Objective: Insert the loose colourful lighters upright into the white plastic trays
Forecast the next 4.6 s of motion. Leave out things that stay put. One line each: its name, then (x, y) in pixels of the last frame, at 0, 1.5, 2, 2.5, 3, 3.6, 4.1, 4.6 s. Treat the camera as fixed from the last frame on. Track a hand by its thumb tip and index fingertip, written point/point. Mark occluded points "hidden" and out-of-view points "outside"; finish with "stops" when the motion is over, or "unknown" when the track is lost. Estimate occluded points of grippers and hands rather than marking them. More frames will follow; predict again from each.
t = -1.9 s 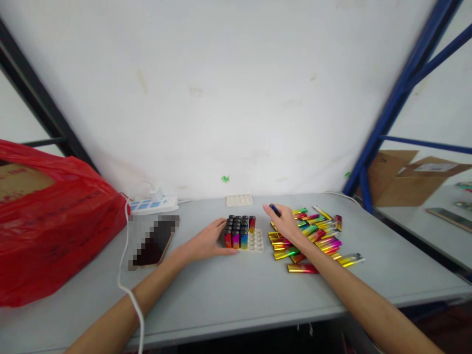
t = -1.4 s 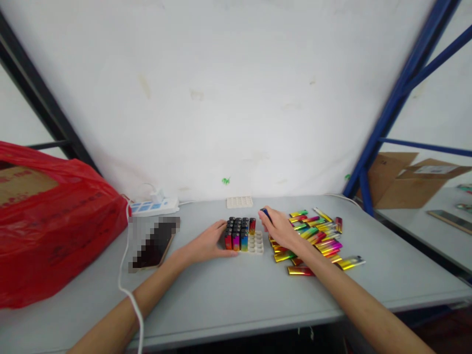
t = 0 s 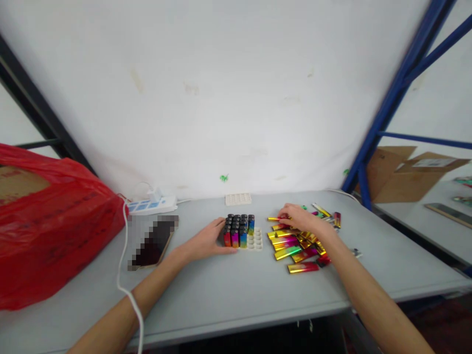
red and gold lighter: (277, 218) (268, 216) (259, 220) (253, 230) stops
green and gold lighter: (297, 209) (297, 209) (297, 209) (297, 209) (297, 209) (291, 209) (276, 208) (272, 209)
right hand: (279, 220)/(277, 221) (263, 204)/(269, 221) (253, 220)/(258, 226) (252, 228)/(260, 232) (257, 223)/(265, 230) (292, 209)/(291, 209) (271, 197)/(272, 209) (261, 205)/(273, 218)

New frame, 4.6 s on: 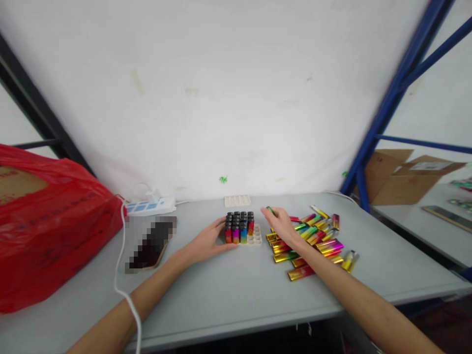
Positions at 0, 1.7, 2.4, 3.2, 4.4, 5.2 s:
green and gold lighter: (271, 211) (251, 230) (251, 230) (251, 230) (251, 230) hidden
red and gold lighter: (292, 219) hidden (273, 205) (270, 214) (254, 233) (251, 234)

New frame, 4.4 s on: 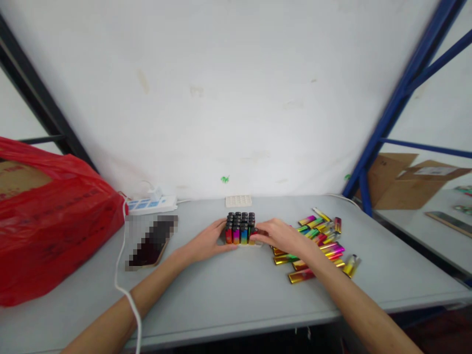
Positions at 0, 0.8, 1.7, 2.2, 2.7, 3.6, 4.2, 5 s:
magenta and gold lighter: (307, 220) (305, 221) (274, 203) (273, 210) (274, 217) (265, 212) (261, 217) (259, 220)
right hand: (249, 238)/(256, 242) (301, 221)/(295, 217) (277, 202)/(276, 196) (267, 207)/(269, 209) (268, 205)/(275, 222) (263, 209)/(261, 218) (260, 218)/(260, 217) (278, 225)/(273, 223)

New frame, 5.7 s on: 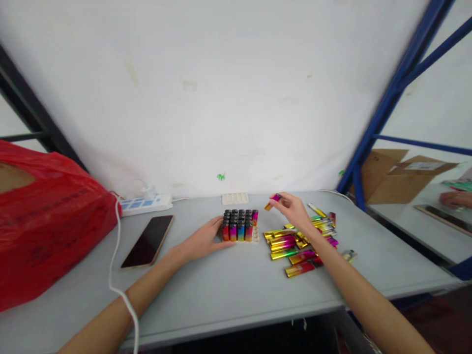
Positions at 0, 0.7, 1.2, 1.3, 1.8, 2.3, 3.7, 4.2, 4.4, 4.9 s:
magenta and gold lighter: (273, 202) (269, 213) (264, 207) (262, 210) (258, 220) stops
silver and gold lighter: hidden hidden hidden hidden hidden hidden (268, 197) (275, 205) (271, 203) (271, 209)
right hand: (269, 200)/(271, 203) (264, 201)/(271, 219) (262, 204)/(258, 212) (258, 209)/(259, 214) (253, 220)/(257, 224) (260, 223)/(264, 227) (276, 198)/(275, 198) (266, 206)/(266, 202) (266, 201)/(268, 211) (263, 208)/(274, 219)

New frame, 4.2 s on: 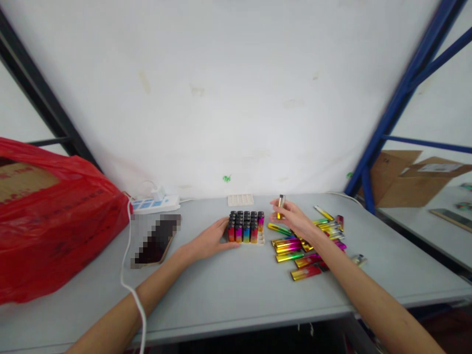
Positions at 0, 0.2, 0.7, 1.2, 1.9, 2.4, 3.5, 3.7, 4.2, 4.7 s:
silver and gold lighter: (280, 206) (277, 205) (277, 211) (277, 210) (263, 226) (261, 227) (261, 227) (261, 227) (261, 227) hidden
green and gold lighter: (279, 229) (279, 229) (279, 229) (279, 229) (279, 228) (279, 228) (278, 208) (277, 212) (275, 209) (263, 230)
right hand: (271, 207)/(272, 204) (271, 202)/(273, 213) (269, 209)/(280, 221) (267, 209)/(277, 219) (259, 223)/(267, 232) (272, 228)/(271, 223) (269, 204)/(274, 215) (266, 209)/(280, 221) (266, 208)/(270, 216) (259, 228)/(271, 235)

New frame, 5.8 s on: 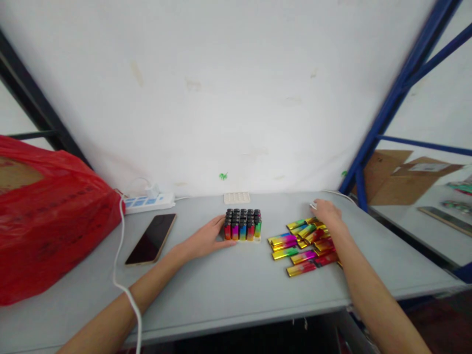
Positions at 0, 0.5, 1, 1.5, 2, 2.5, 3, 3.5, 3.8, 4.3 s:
white plastic tray with lighters: (243, 234) (243, 234) (243, 234) (243, 234) (243, 234) (243, 234) (243, 234) (240, 231) (241, 216) (247, 206)
empty white plastic tray: (237, 198) (237, 198) (237, 198) (237, 198) (237, 198) (237, 198) (237, 198) (265, 199) (283, 210) (275, 220)
red and gold lighter: (250, 232) (250, 232) (250, 232) (250, 232) (250, 232) (250, 232) (250, 232) (248, 229) (248, 213) (253, 202)
silver and gold lighter: (316, 206) (282, 198) (276, 210) (275, 210) (265, 219) (259, 231) (258, 233) (255, 229) (254, 212) (259, 201)
left hand: (236, 243)/(236, 220) (236, 243)/(237, 220) (236, 243)/(236, 220) (236, 242)/(236, 219) (236, 243)/(236, 219) (235, 243)/(237, 219) (235, 242)/(236, 219) (234, 238)/(232, 223) (237, 223)/(232, 212) (243, 212)/(238, 202)
right hand: (314, 208)/(314, 207) (276, 197)/(277, 203) (270, 200)/(277, 215) (269, 199)/(274, 216) (260, 214)/(267, 219) (256, 233)/(264, 235) (256, 206)/(253, 205) (275, 208)/(274, 208) (296, 217)/(295, 217) (288, 226)/(289, 226)

